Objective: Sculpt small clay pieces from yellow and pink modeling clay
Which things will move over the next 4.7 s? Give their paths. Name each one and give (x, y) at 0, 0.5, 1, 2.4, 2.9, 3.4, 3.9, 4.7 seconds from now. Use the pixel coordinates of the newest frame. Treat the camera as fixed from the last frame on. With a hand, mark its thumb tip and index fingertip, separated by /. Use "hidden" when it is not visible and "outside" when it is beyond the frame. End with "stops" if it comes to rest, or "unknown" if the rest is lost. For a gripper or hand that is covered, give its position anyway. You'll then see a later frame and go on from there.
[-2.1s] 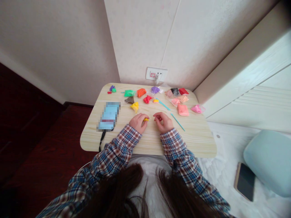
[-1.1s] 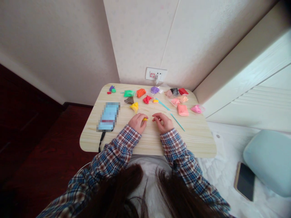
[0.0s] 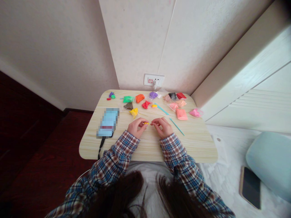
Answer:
pink and yellow clay piece: (154, 106) (154, 106) (154, 106) (144, 95) (148, 121) (149, 121) (154, 123) (155, 123)
left hand: (148, 124)/(148, 123) (147, 124)/(146, 122) (145, 124)/(144, 119) (147, 94)/(146, 93) (151, 122)/(151, 121) (149, 124)/(150, 118) (156, 125)/(155, 120) (155, 126)/(156, 119)
right hand: (152, 123)/(152, 123) (153, 123)/(154, 123) (156, 120)/(157, 121) (182, 103)/(182, 101) (164, 124)/(163, 123) (158, 124)/(158, 124) (163, 124)/(160, 120) (159, 125)/(158, 121)

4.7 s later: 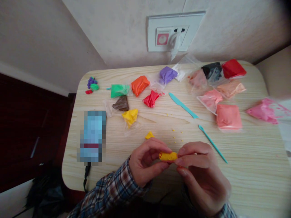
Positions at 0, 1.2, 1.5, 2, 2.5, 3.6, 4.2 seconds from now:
pink and yellow clay piece: (168, 157) (167, 168) (167, 169) (166, 164) (148, 152) (159, 159) (161, 163)
left hand: (169, 167)/(172, 155) (179, 181)/(174, 161) (180, 184)/(175, 164) (178, 180)/(174, 159) (144, 150)/(153, 149) (163, 167)/(160, 156) (170, 177)/(166, 163)
right hand: (178, 165)/(176, 163) (175, 167)/(167, 167) (173, 167)/(164, 165) (183, 171)/(169, 166) (189, 144)/(185, 140) (192, 173)/(191, 177) (167, 165)/(167, 167)

